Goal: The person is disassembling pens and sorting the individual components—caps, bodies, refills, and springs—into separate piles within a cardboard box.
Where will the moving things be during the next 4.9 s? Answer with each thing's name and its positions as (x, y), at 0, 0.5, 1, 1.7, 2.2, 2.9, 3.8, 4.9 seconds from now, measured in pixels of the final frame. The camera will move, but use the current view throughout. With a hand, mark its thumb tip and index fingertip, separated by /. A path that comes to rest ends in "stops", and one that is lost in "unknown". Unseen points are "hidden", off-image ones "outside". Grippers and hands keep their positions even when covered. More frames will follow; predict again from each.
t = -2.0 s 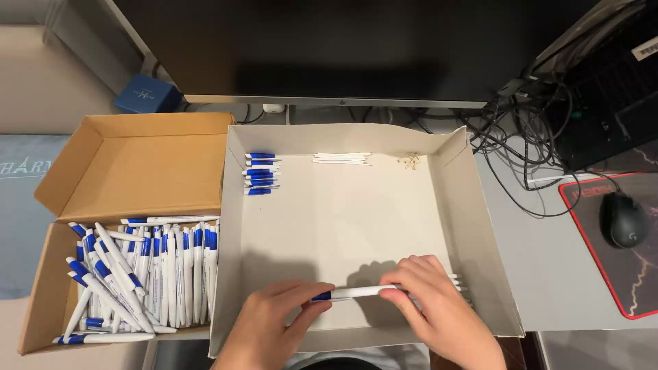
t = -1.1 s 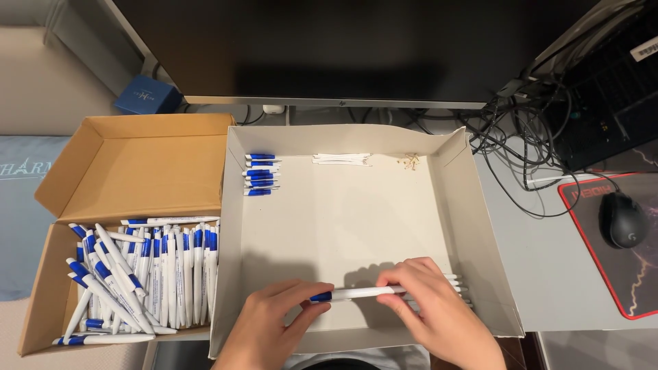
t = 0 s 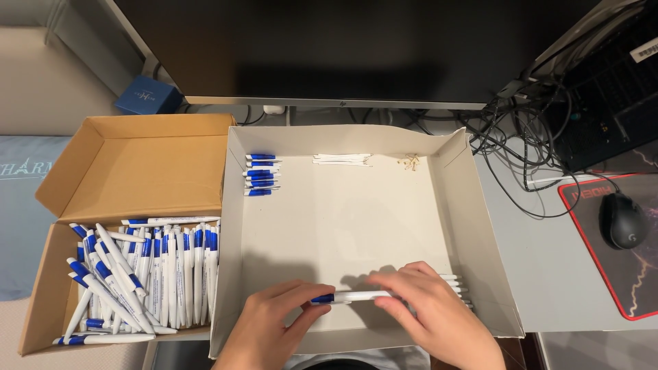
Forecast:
white pen barrel: (370, 295) (367, 298) (369, 297) (371, 297) (380, 291) (400, 285) (380, 301) (359, 305)
blue and white pen cap: (324, 298) (325, 300) (325, 300) (327, 301) (332, 302) (314, 301) (313, 278) (316, 289)
left hand: (325, 308)/(332, 292) (326, 309)/(332, 293) (327, 310)/(334, 294) (331, 313)/(335, 298) (319, 299)/(317, 314) (307, 305)/(315, 302) (304, 289)/(306, 268) (310, 293)/(319, 289)
right hand: (379, 300)/(365, 284) (378, 301)/(372, 301) (377, 304)/(372, 293) (378, 303)/(371, 294) (383, 298)/(377, 293) (399, 293)/(384, 285) (347, 268)/(316, 303) (328, 273)/(329, 312)

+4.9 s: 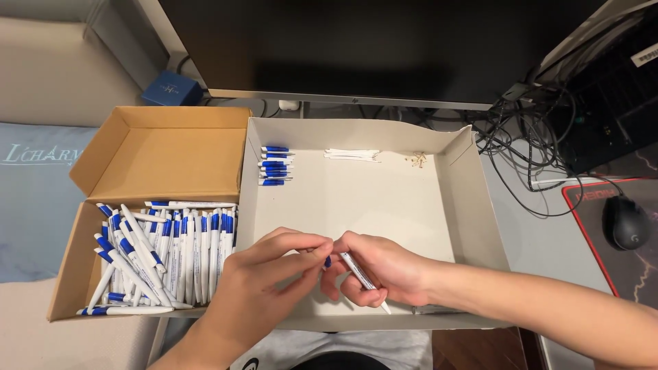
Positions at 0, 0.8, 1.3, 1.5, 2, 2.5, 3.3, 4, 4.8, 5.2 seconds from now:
white pen barrel: (365, 280) (358, 270) (319, 262) (307, 259) (282, 254) (345, 226) (410, 159) (414, 158) (397, 162) (406, 168)
blue and white pen cap: (326, 261) (307, 251) (257, 239) (253, 236) (247, 212) (282, 156) hidden hidden (276, 151) (276, 151)
left hand: (320, 263)/(330, 257) (310, 262)/(311, 240) (259, 249)/(245, 230) (255, 249)/(242, 225) (248, 219)/(257, 190) (277, 158)/(282, 151) (260, 157)/(269, 162) (282, 164)/(291, 162) (315, 193)/(320, 187) (335, 189)/(345, 185)
right hand: (336, 249)/(337, 286) (325, 247)/(327, 283) (290, 259)/(305, 281) (275, 267)/(285, 291) (289, 273)/(281, 283) (328, 249)/(325, 253) (418, 166)/(417, 160) (421, 164)/(423, 160) (401, 166)/(407, 166) (405, 175)/(411, 176)

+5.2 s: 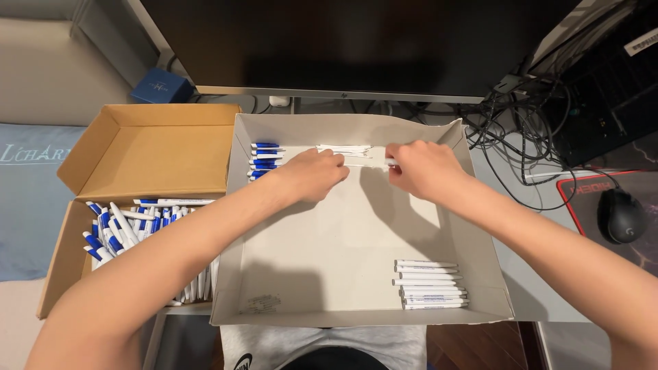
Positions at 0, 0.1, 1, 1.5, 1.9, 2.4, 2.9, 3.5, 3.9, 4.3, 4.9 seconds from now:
white pen barrel: (392, 161) (394, 164) (393, 204) (370, 231) (393, 263) (402, 269) (403, 268) (413, 264) stops
thin white ink refill: (355, 165) (357, 166) (370, 202) (346, 239) hidden hidden hidden hidden hidden hidden hidden
white pen barrel: hidden hidden hidden hidden hidden hidden hidden hidden (191, 205) (122, 194) (354, 198)
blue and white pen cap: hidden hidden hidden hidden hidden hidden hidden hidden (144, 208) (50, 175) (306, 203)
left hand: (326, 184)/(337, 180) (327, 182)/(338, 179) (370, 210)/(370, 206) (340, 247)/(345, 245) (259, 263)/(260, 280) (232, 245)/(244, 243) (182, 219)/(168, 215) (178, 219)/(176, 213) (163, 212)/(166, 217) (42, 177)/(40, 163) (301, 212)/(307, 199)
right hand: (396, 169)/(401, 170) (397, 172)/(403, 175) (382, 217)/(382, 215) (360, 246)/(360, 242) (407, 272)/(394, 270) (418, 298)/(416, 298) (421, 309)/(420, 303) (415, 284)/(415, 290) (442, 281)/(432, 284) (448, 268)/(445, 276) (400, 227)/(394, 183)

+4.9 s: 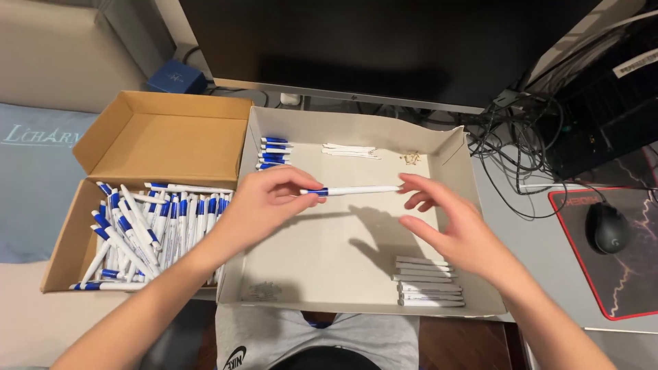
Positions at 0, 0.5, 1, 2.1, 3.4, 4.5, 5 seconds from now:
white pen barrel: (364, 190) (366, 211) (369, 218) (372, 216) (373, 221) stops
blue and white pen cap: (318, 192) (326, 211) (331, 222) (331, 219) (329, 222) stops
left hand: (314, 200)/(320, 188) (327, 223)/(334, 208) (329, 229)/(335, 211) (332, 227)/(339, 212) (328, 223)/(337, 226) (331, 226)/(328, 235) (333, 226)/(327, 236)
right hand: (405, 221)/(401, 179) (396, 209)/(388, 219) (390, 213)/(381, 220) (390, 213)/(379, 217) (388, 227)/(386, 224) (385, 227)/(385, 232) (386, 229)/(381, 227)

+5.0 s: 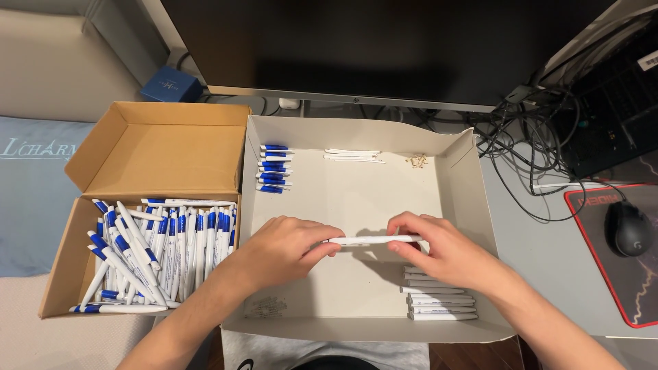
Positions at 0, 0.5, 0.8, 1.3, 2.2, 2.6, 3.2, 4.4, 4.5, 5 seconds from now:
white pen barrel: (380, 239) (379, 241) (381, 240) (380, 240) (386, 236) (394, 227) (399, 226) (408, 300) (406, 301) (400, 306)
blue and white pen cap: (335, 241) (335, 242) (335, 242) (336, 242) (344, 239) (338, 235) (334, 224) (343, 255) (344, 258) (348, 260)
left hand: (337, 243)/(331, 253) (335, 244)/(331, 254) (336, 245)/(332, 254) (337, 244)/(335, 252) (334, 241)/(342, 247) (325, 228)/(323, 255) (330, 232)/(336, 222) (332, 263)/(358, 243) (338, 268)/(359, 240) (348, 265)/(352, 249)
right hand: (393, 243)/(389, 241) (395, 239)/(386, 241) (395, 245)/(394, 246) (396, 245)/(388, 241) (395, 240)/(384, 236) (400, 234)/(391, 224) (399, 237)/(400, 230) (376, 268)/(338, 278) (370, 270)/(335, 278) (358, 270)/(322, 278)

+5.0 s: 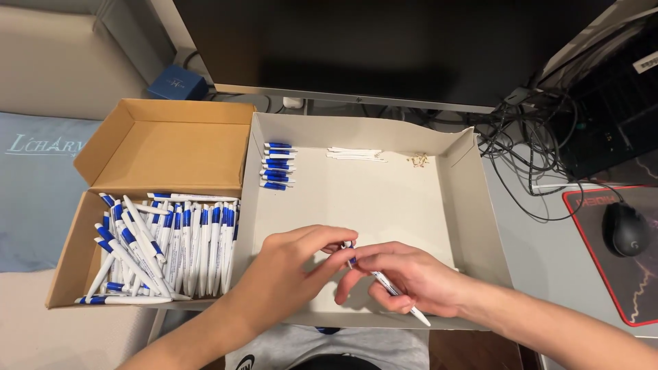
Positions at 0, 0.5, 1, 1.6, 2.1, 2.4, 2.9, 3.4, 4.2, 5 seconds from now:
blue and white pen cap: (350, 253) (352, 265) (321, 235) (318, 259) (279, 209) (281, 198) (285, 172) (322, 160) hidden hidden
thin white ink refill: hidden hidden hidden hidden (410, 148) (413, 147) (415, 163) (422, 220) (412, 235) (374, 253)
left hand: (349, 256)/(354, 242) (348, 262)/(359, 248) (315, 245)/(320, 230) (307, 258)/(328, 254) (269, 214)/(288, 192) (266, 204)/(291, 192) (274, 174)/(285, 169) (311, 158)/(314, 159) (279, 162)/(287, 165) (350, 259)/(352, 267)
right hand: (359, 262)/(324, 271) (361, 265)/(335, 279) (380, 218)/(370, 227) (429, 164)/(421, 171) (424, 152)/(432, 164) (425, 155)/(429, 159) (414, 172)/(417, 190) (436, 226)/(429, 243) (419, 237)/(415, 246) (388, 270)/(392, 245)

